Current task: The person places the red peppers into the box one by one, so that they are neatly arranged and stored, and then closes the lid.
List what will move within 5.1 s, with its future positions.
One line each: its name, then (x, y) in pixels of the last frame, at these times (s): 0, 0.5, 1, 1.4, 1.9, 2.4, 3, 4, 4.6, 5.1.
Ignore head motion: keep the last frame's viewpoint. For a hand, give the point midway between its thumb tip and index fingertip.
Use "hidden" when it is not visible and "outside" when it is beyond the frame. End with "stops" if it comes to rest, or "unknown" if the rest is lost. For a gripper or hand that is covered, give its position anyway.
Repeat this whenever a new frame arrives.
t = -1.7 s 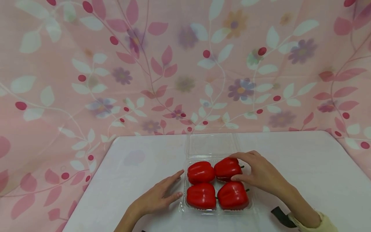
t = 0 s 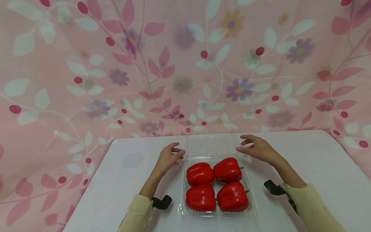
clear plastic box with hinged lid: (214, 174) (215, 174) (214, 173) (215, 169) (215, 168) (216, 175) (216, 185) (217, 187) stops
left hand: (181, 148) (183, 148) (183, 148) (183, 146) (181, 150) (181, 158) (180, 169) (180, 190) (180, 198) (182, 200)
right hand: (238, 144) (238, 146) (239, 144) (240, 143) (242, 150) (245, 159) (249, 167) (255, 182) (256, 193) (255, 199)

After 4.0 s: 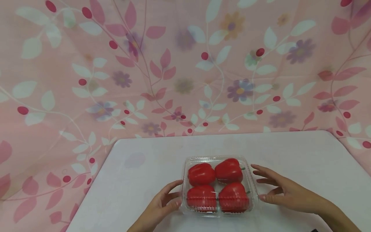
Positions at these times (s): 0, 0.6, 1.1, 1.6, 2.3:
left hand: (181, 190) (181, 197) (183, 199) (183, 200) unknown
right hand: (256, 182) (257, 193) (256, 199) (255, 197) unknown

